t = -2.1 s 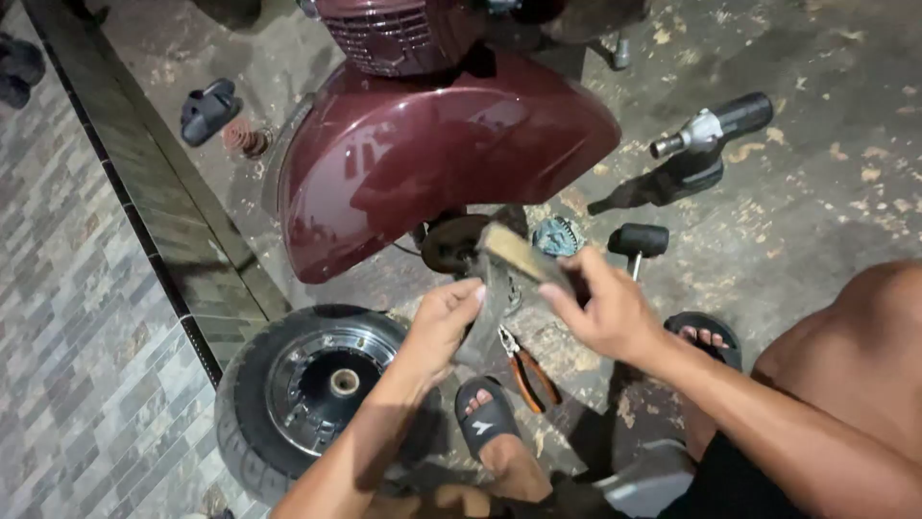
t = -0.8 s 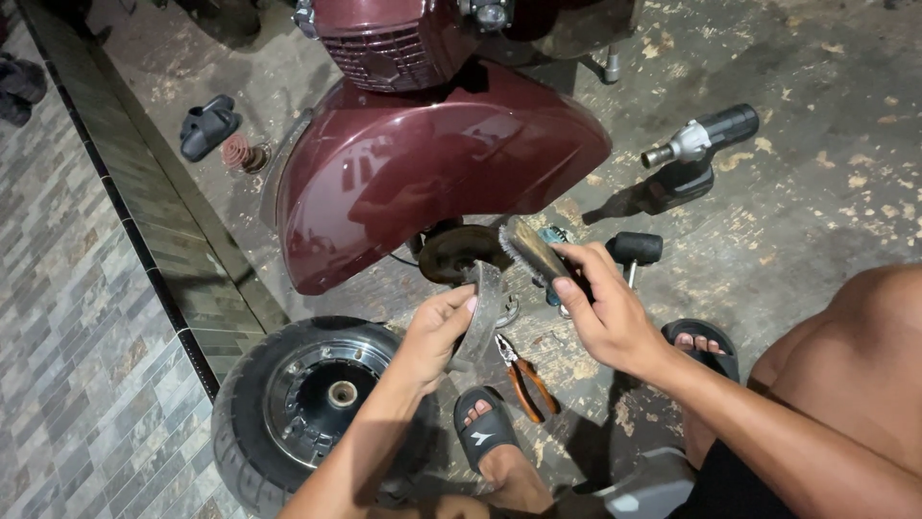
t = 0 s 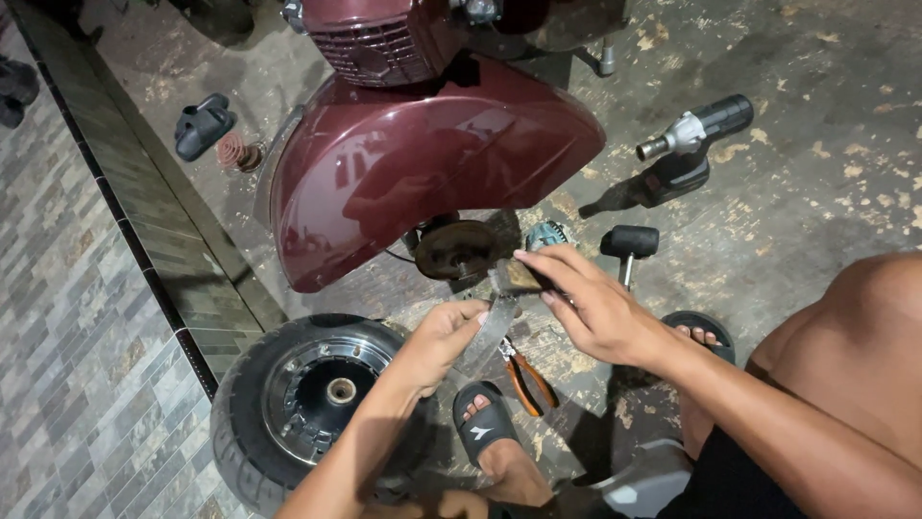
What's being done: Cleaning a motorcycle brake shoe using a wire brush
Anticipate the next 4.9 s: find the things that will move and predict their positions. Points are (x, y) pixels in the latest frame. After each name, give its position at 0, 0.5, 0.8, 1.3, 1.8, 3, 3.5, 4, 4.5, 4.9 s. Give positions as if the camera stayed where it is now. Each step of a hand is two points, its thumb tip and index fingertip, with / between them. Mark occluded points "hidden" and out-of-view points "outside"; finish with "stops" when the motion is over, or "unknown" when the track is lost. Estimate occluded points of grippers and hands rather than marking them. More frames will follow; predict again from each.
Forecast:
curved grey brake shoe: (491, 332) (497, 332) (501, 337) (503, 340) (506, 347) (498, 342) (496, 330) (491, 297) stops
wire brush: (527, 280) (540, 278) (539, 294) (541, 302) (544, 299) (533, 308) (557, 264) (537, 294) (526, 302) (539, 292)
left hand: (484, 312)/(497, 317) (487, 327)/(507, 315) (487, 332)/(505, 332) (491, 337)/(509, 342) (495, 341)/(508, 357) (481, 335)/(493, 348) (480, 331)/(499, 331) (511, 317)/(490, 329) (495, 323)/(491, 330) (501, 327)/(499, 328)
right hand: (549, 294)/(521, 257) (546, 296)/(532, 259) (554, 294)/(540, 281) (547, 290)/(522, 288) (558, 294)/(543, 290) (544, 314)/(536, 306) (559, 284)/(543, 235) (537, 313)/(519, 269) (525, 315)/(515, 276) (536, 308)/(526, 267)

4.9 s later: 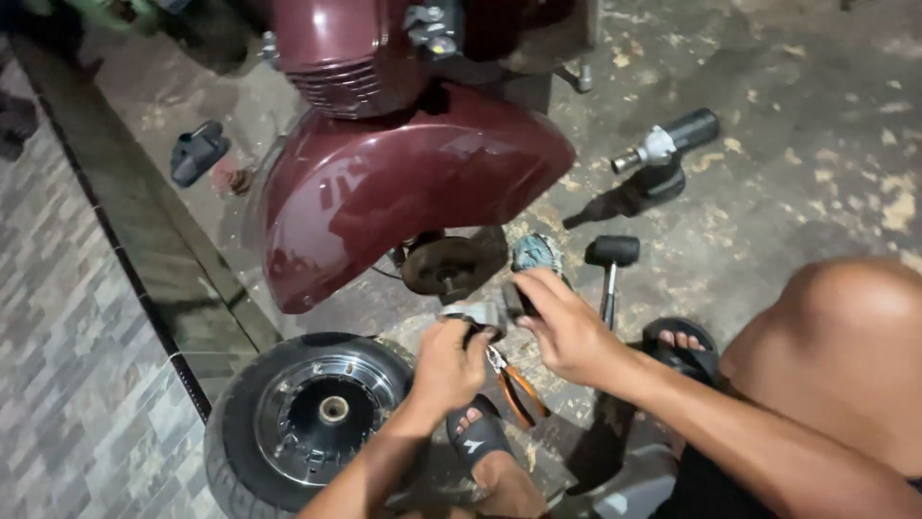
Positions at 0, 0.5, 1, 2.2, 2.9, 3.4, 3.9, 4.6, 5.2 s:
curved grey brake shoe: (475, 314) (474, 301) (466, 305) (464, 308) (470, 309) (466, 306) (462, 301) (461, 306) (468, 311)
wire brush: (520, 301) (521, 297) (503, 299) (499, 298) (501, 302) (504, 300) (506, 307) (498, 309) (498, 307)
left hand: (488, 337)/(486, 338) (482, 322)/(474, 319) (472, 325)/(468, 303) (470, 327)/(468, 302) (473, 327)/(474, 306) (472, 324)/(473, 303) (465, 319)/(462, 293) (467, 324)/(463, 301) (478, 329)/(474, 305)
right hand: (518, 317)/(507, 278) (523, 318)/(508, 270) (508, 321)/(490, 276) (506, 316)/(488, 278) (508, 323)/(489, 282) (513, 322)/(495, 279) (508, 329)/(493, 284) stops

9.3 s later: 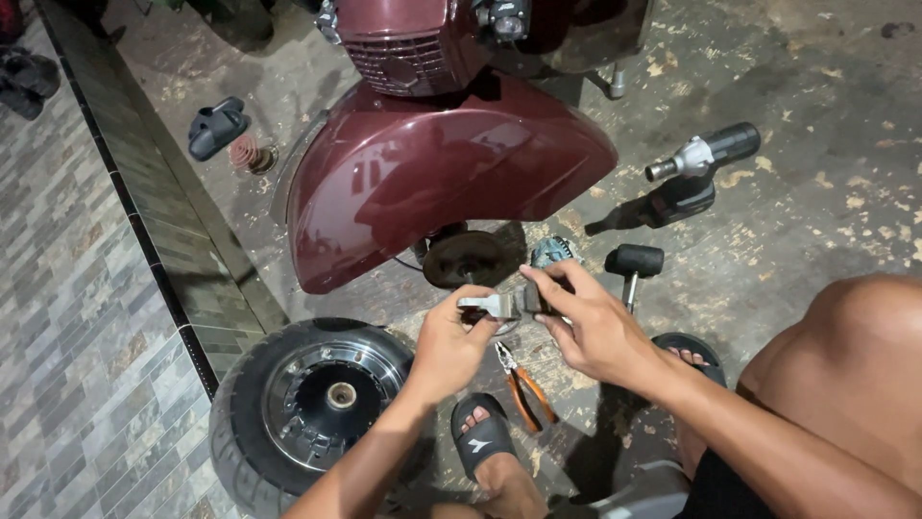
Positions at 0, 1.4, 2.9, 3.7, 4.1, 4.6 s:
wire brush: (532, 297) (528, 306) (544, 290) (545, 292) (552, 281) (535, 289)
left hand: (498, 322)/(498, 300) (495, 322)/(496, 302) (495, 317)/(496, 299) (492, 311)/(483, 283) (485, 305)/(481, 290) (485, 310)/(480, 262)
right hand: (539, 319)/(525, 271) (542, 322)/(515, 283) (545, 316)/(531, 267) (556, 315)/(539, 274) (550, 311)/(543, 252) (543, 310)/(529, 255)

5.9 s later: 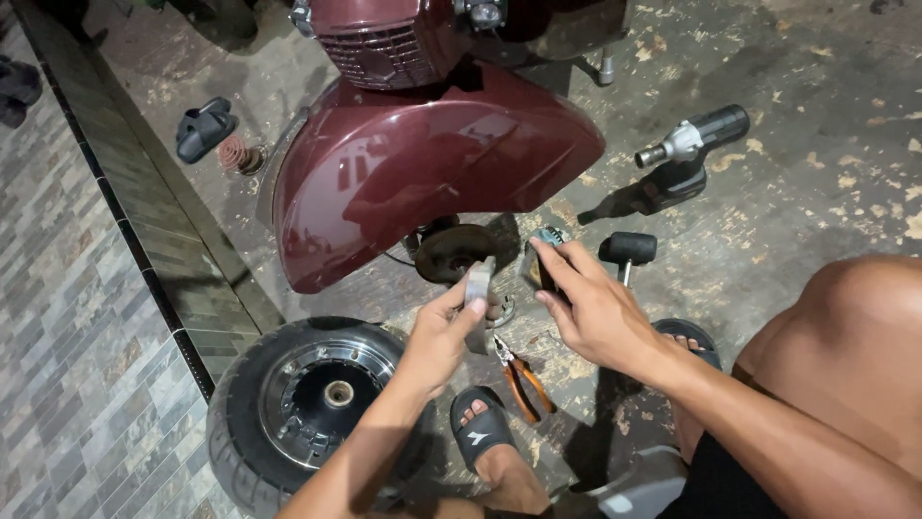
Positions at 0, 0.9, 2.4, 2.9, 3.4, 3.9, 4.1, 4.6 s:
curved grey brake shoe: (477, 291) (482, 294) (498, 305) (496, 314) stops
wire brush: (542, 272) (539, 278) (544, 270) (541, 266) (531, 285) stops
left hand: (482, 303)/(486, 274) (480, 321)/(480, 265) (483, 317)/(499, 282) (505, 348)/(498, 287) (493, 344)/(490, 303) (498, 342)/(482, 309) stops
right hand: (541, 298)/(531, 243) (539, 302)/(528, 249) (548, 289)/(531, 252) (549, 287)/(533, 248) (549, 288)/(520, 264) (548, 297)/(512, 276) (549, 291)/(509, 271) (556, 290)/(506, 264)

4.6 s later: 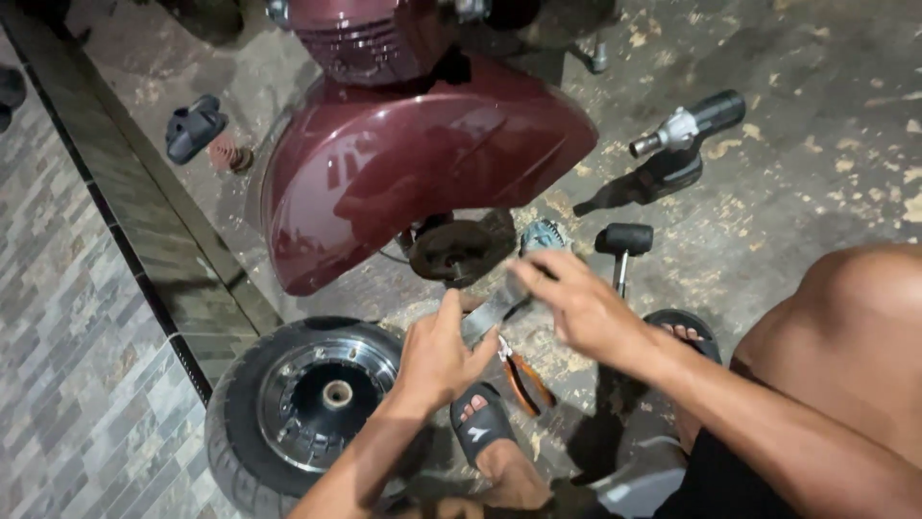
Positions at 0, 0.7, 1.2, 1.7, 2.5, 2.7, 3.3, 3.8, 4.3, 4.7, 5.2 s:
curved grey brake shoe: (490, 313) (490, 320) (492, 317) (490, 317) (481, 325) (487, 320) (479, 327) (471, 312) (481, 292) stops
wire brush: (521, 284) (519, 283) (524, 282) (522, 282) (510, 307) (519, 284) (497, 321) (545, 249) (541, 312) (545, 319) (547, 316)
left hand: (493, 338)/(477, 307) (498, 344)/(479, 314) (500, 340)/(477, 309) (503, 336)/(472, 311) (497, 340)/(474, 308) (498, 338)/(473, 309) (494, 348)/(471, 314) (485, 330)/(465, 300) (473, 311)/(491, 278) (468, 308)/(476, 281) (475, 317)/(476, 291)
right hand: (552, 284)/(501, 259) (541, 282)/(515, 261) (550, 287)/(520, 259) (536, 299)/(518, 259) (525, 319)/(499, 281) (543, 290)/(509, 263) (531, 319)/(487, 295) (550, 274)/(535, 228) (544, 291)/(523, 254) stops

